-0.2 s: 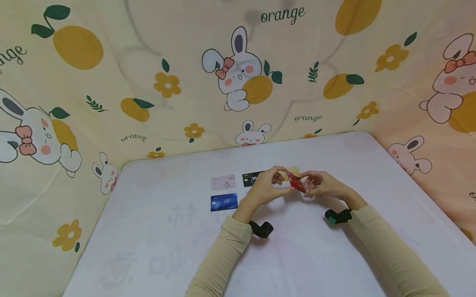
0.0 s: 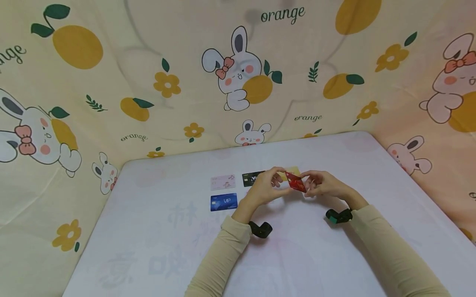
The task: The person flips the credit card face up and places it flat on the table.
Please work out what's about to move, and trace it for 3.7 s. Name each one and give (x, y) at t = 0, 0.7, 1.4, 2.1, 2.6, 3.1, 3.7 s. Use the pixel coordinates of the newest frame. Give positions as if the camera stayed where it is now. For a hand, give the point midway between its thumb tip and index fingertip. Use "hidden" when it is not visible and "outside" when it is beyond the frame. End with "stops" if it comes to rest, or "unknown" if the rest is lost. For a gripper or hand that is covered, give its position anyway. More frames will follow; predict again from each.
left hand: (293, 181) (291, 184) (289, 188) (288, 191) stops

